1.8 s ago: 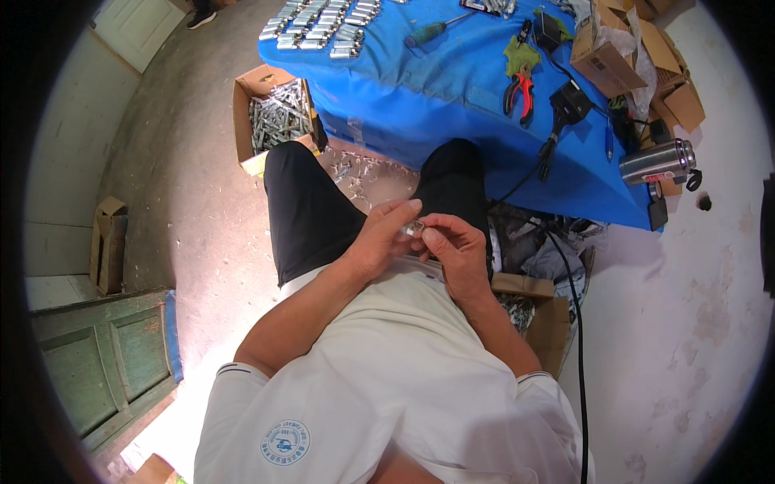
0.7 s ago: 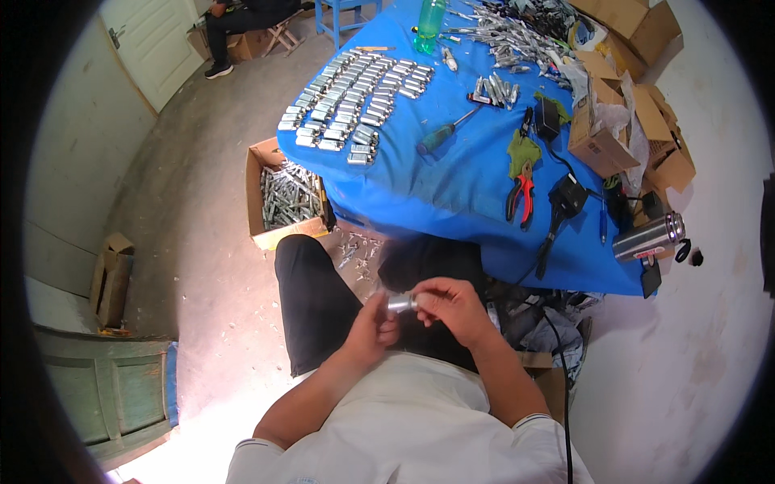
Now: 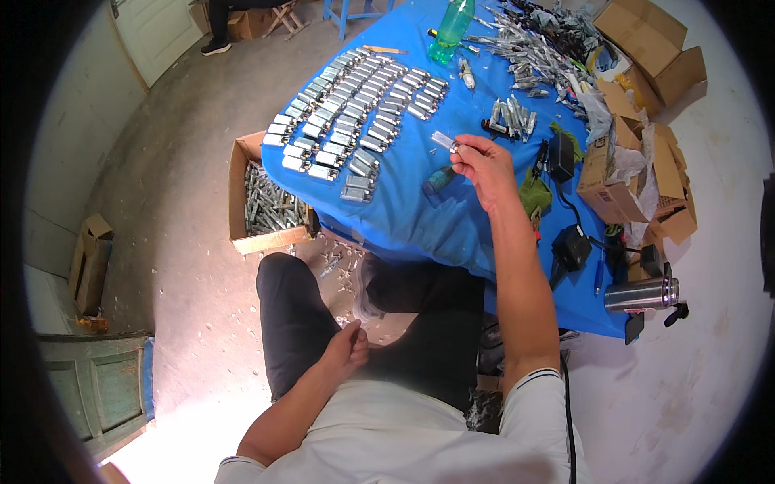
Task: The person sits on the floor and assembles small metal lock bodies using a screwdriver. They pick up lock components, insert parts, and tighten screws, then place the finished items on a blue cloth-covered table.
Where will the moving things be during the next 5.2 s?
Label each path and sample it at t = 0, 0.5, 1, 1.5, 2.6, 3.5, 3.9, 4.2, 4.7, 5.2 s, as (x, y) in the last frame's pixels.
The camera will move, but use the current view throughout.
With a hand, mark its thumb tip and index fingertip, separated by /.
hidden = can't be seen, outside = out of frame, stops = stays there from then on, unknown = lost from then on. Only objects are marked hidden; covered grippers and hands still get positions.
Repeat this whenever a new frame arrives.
small silver metal motor-like body: (444, 142) (441, 135) (437, 123) (415, 119) stops
long grey and silver assembly with shaft: (506, 117) (506, 117) (506, 117) (506, 117) (506, 117) (516, 128) (502, 152) (438, 264) (425, 312) (430, 314)
left hand: (357, 322)/(359, 338) (361, 322)/(363, 337) (362, 322)/(364, 337) (361, 320)/(363, 336) (362, 321)/(362, 335) (358, 320)/(359, 334) (359, 316)/(360, 334) (367, 285)/(378, 315) (390, 299)/(389, 330) (409, 307)/(410, 338)
right hand: (462, 146)/(457, 140) (457, 140)/(454, 135) (453, 128)/(449, 125) (428, 123)/(428, 122) (515, 141)/(519, 142) (526, 140)/(522, 142) (526, 179)/(517, 175) (477, 268)/(470, 261) (460, 298)/(453, 293) (460, 287)/(450, 285)

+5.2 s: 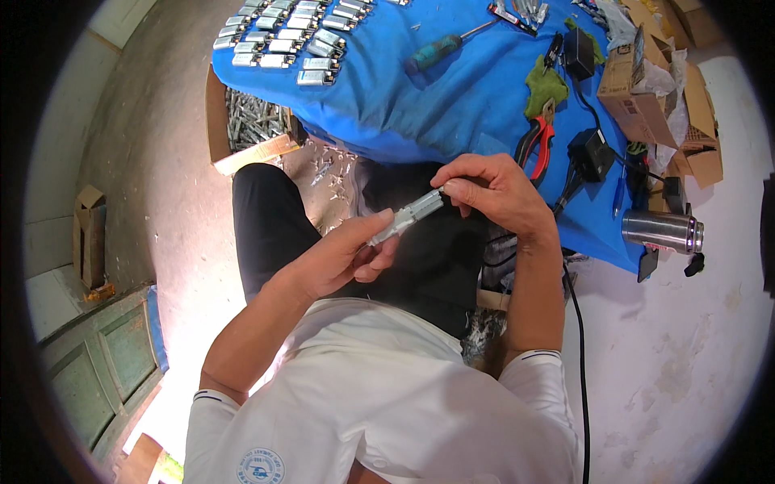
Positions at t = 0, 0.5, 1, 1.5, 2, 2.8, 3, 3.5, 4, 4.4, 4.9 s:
long grey and silver assembly with shaft: (406, 218) (380, 191) (393, 179) (436, 121) (435, 124) (428, 114) (428, 112) (427, 113) (426, 111) (424, 109) (418, 109)
screwdriver with teal handle: (453, 42) (456, 41) (500, 85) (521, 206) (516, 214) (508, 202) (504, 208) (488, 216) (484, 213) stops
left hand: (385, 210)/(388, 249) (364, 188)/(371, 230) (379, 176)/(382, 223) (418, 119)/(413, 157) (419, 127)/(409, 162) (416, 119)/(403, 160) (414, 119)/(401, 161) (414, 119)/(399, 162) (412, 118)/(391, 161) stops
right hand: (451, 185)/(438, 182) (419, 51)/(435, 39) (497, 123)/(504, 108) (541, 250)/(551, 225) (543, 256)/(550, 229) (539, 245)/(542, 220) (532, 252)/(536, 223) (504, 253)/(503, 220) (509, 241)/(496, 216) stops

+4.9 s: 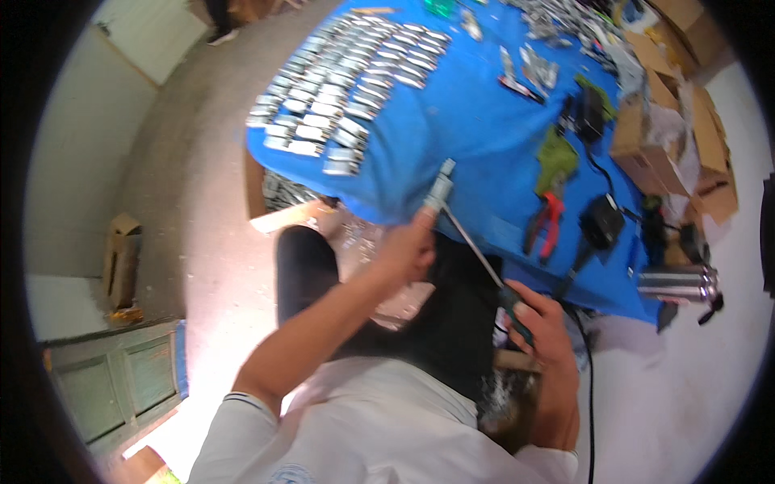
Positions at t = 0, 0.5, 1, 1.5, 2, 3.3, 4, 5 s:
screwdriver with teal handle: (498, 283) (503, 281) (498, 282) (496, 283) (495, 284) (485, 284) (481, 280) (496, 276)
left hand: (431, 208)/(415, 248) (432, 208)/(420, 247) (421, 201)/(407, 242) (423, 199)/(404, 241) (420, 194)/(401, 238) (419, 195)/(402, 238) (417, 196)/(400, 240) (411, 195)/(398, 240)
right hand: (518, 310)/(509, 287) (525, 308)/(517, 285) (519, 309)/(512, 287) (520, 308)/(511, 286) (518, 310)/(510, 285) (509, 304)/(493, 287) (497, 307)/(491, 284) (518, 298)/(509, 277)

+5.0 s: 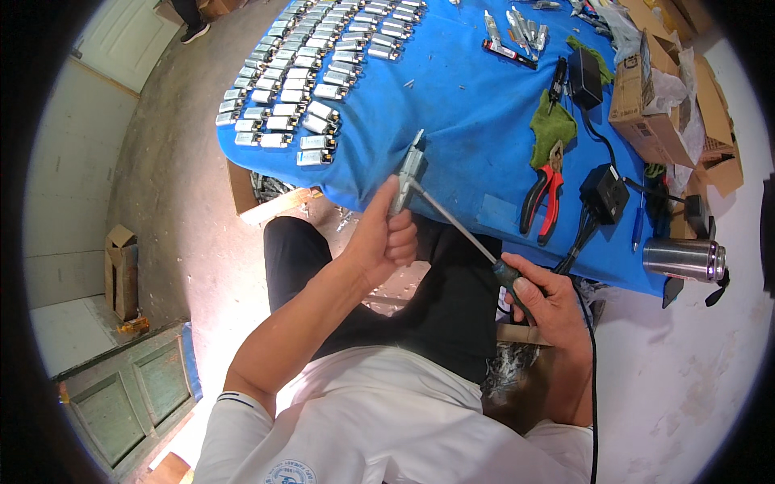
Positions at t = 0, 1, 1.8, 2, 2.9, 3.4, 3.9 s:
right hand: (517, 283)/(506, 259) (518, 271)/(508, 249) (509, 278)/(500, 254) (514, 270)/(497, 254) (496, 284)/(495, 255) (495, 288)/(496, 258) (489, 286)/(491, 258)

